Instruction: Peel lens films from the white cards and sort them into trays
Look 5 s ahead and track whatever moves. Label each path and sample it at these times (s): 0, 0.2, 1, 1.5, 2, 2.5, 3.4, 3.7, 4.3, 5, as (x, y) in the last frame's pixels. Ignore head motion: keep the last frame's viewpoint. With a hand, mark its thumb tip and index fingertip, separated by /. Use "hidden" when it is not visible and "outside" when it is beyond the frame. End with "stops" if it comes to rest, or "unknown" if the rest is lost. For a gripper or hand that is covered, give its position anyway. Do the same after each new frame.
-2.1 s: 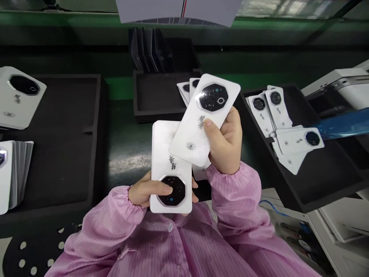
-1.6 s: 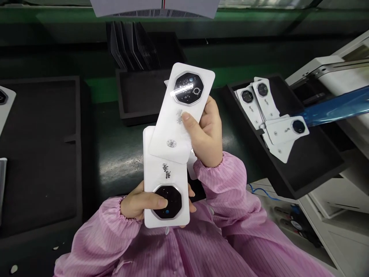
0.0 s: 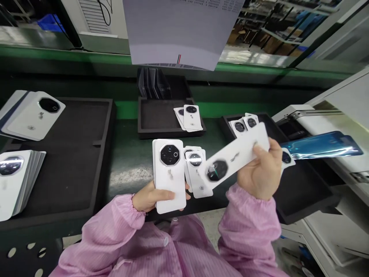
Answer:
thick stack of white cards: (169, 175) (168, 178) (162, 170) (162, 182) (160, 167) (165, 172) (161, 173) (165, 169) (167, 159) (158, 161)
white card with black lens: (234, 157) (201, 164) (195, 153) (164, 153) (202, 172) (199, 169) hidden hidden hidden hidden
white card with black lens: (170, 175) (169, 178) (164, 169) (166, 193) (162, 167) (167, 172) (179, 158) (194, 156) (189, 177) (194, 161)
small pile of white cards: (194, 169) (194, 169) (194, 169) (194, 169) (194, 169) (194, 169) (194, 169) (194, 169) (194, 169) (185, 149)
left hand: (177, 196)/(187, 185) (176, 192)/(186, 183) (156, 175)/(180, 170) (151, 173)/(178, 168) (167, 180)/(175, 165) (155, 170)/(182, 173) (171, 185)/(178, 164) (171, 183)/(176, 164) (180, 169)/(177, 158) (169, 169)/(170, 155)
right hand: (255, 145)/(268, 142) (224, 164)/(239, 159) (201, 171)/(201, 162) (172, 167)/(174, 161) (210, 177)/(209, 173) (181, 174)/(185, 161) (180, 160)/(182, 153) (197, 156)/(198, 149) (191, 173)/(198, 160) (190, 158)/(186, 148)

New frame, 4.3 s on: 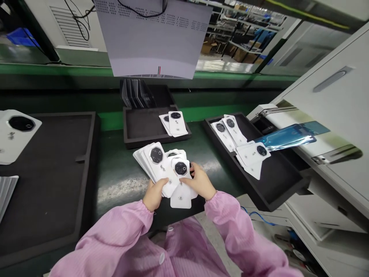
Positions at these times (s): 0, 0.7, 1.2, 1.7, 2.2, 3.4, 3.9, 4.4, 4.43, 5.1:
thick stack of white cards: (156, 168) (147, 171) (150, 174) (147, 175) (147, 176) (147, 173) (148, 173) (147, 171) (147, 171) (148, 176)
white card with black lens: (181, 183) (182, 167) (173, 125) (165, 122) stops
small pile of white cards: (179, 169) (173, 156) (169, 125) (165, 124) stops
fanned bunch of white cards: hidden hidden hidden (156, 169) (160, 172) (168, 161) (168, 160) (169, 160) (169, 160) (187, 144)
left hand: (170, 177)/(167, 166) (158, 178)/(159, 164) (155, 185)/(165, 172) (154, 180)/(160, 166) (155, 189)/(161, 170) (159, 182)/(160, 164) (160, 182)/(163, 167) (160, 185)/(161, 165) (160, 185)/(160, 164) (157, 195)/(161, 181)
right hand: (182, 179)/(187, 165) (178, 164)/(174, 155) (170, 125)/(175, 114) (155, 172)/(155, 157) (159, 173)/(159, 158) (169, 160)/(167, 157) (167, 161)/(167, 157) (170, 159)/(169, 157) (171, 158)/(170, 156) (191, 146)/(188, 141)

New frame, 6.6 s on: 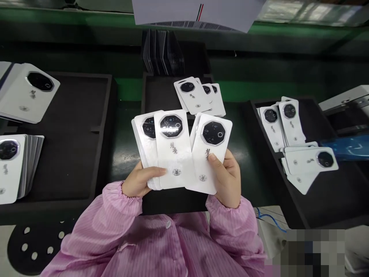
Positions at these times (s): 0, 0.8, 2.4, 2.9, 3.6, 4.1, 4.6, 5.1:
thick stack of white cards: (150, 151) (154, 155) (145, 156) (153, 156) (162, 157) (159, 154) (156, 152) (152, 152)
white card with black lens: (174, 149) (183, 142) (184, 175) (110, 150) (77, 169) stops
fanned bunch of white cards: (209, 153) (213, 157) (211, 182) (134, 160) (208, 141) (186, 146) (197, 143) (219, 135)
left hand: (169, 170)/(169, 143) (172, 180)/(175, 149) (163, 182)/(168, 159) unknown
right hand: (211, 154)/(211, 145) (201, 163)/(210, 152) (201, 190)/(209, 174) (121, 172)/(133, 147) (208, 148)/(214, 130) (187, 151)/(189, 140) (195, 148)/(197, 137) (218, 141)/(220, 133)

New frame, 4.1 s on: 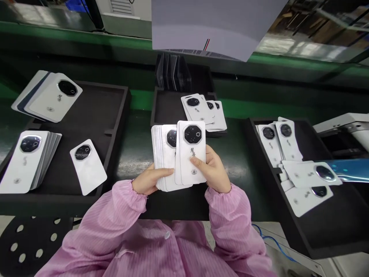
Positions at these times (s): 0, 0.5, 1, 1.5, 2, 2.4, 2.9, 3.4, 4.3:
thick stack of white cards: (167, 158) (163, 155) (160, 155) (165, 159) (171, 156) (171, 157) (174, 161) stops
fanned bunch of white cards: (191, 152) (201, 150) (222, 144) (192, 159) (214, 149) (215, 148) (199, 153) (205, 150) (204, 150)
left hand: (176, 171)/(180, 154) (176, 172)/(178, 153) (173, 172)/(175, 157) (175, 172)/(182, 160) (175, 171)/(179, 158) (175, 169)/(177, 153) (181, 171)/(186, 163) (181, 171)/(188, 164) (184, 172)/(190, 162)
right hand: (192, 157)/(194, 147) (200, 155)/(202, 145) (221, 150)/(222, 143) (195, 162)/(193, 152) (214, 152)/(212, 144) (215, 150)/(213, 142) (199, 156)/(199, 147) (205, 153)/(208, 144) (204, 154)/(207, 145)

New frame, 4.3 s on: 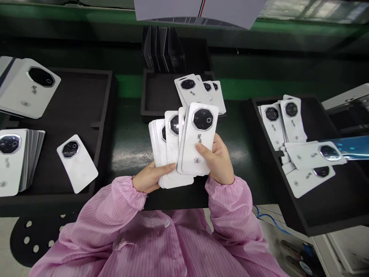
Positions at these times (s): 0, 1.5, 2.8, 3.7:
thick stack of white cards: (166, 153) (161, 151) (159, 152) (161, 155)
fanned bunch of white cards: (198, 139) (220, 135) (185, 83) (185, 83)
left hand: (177, 165)/(183, 152) (170, 171)/(180, 157) (167, 169)/(173, 152) (171, 168)/(183, 156)
right hand: (198, 143)/(201, 132) (213, 142)/(223, 127) (173, 130)/(171, 115) (184, 145)/(181, 136)

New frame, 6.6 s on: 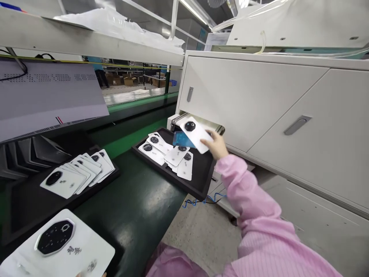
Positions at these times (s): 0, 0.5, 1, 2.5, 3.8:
white card with black lens: (197, 135) (183, 168) (184, 165) (136, 215) (136, 215)
white card with black lens: hidden hidden (69, 267) (66, 254) (105, 198)
right hand: (201, 140)/(204, 131) (184, 168)/(186, 169) (190, 165)/(191, 162) (65, 253)/(68, 241) (104, 201)/(107, 194)

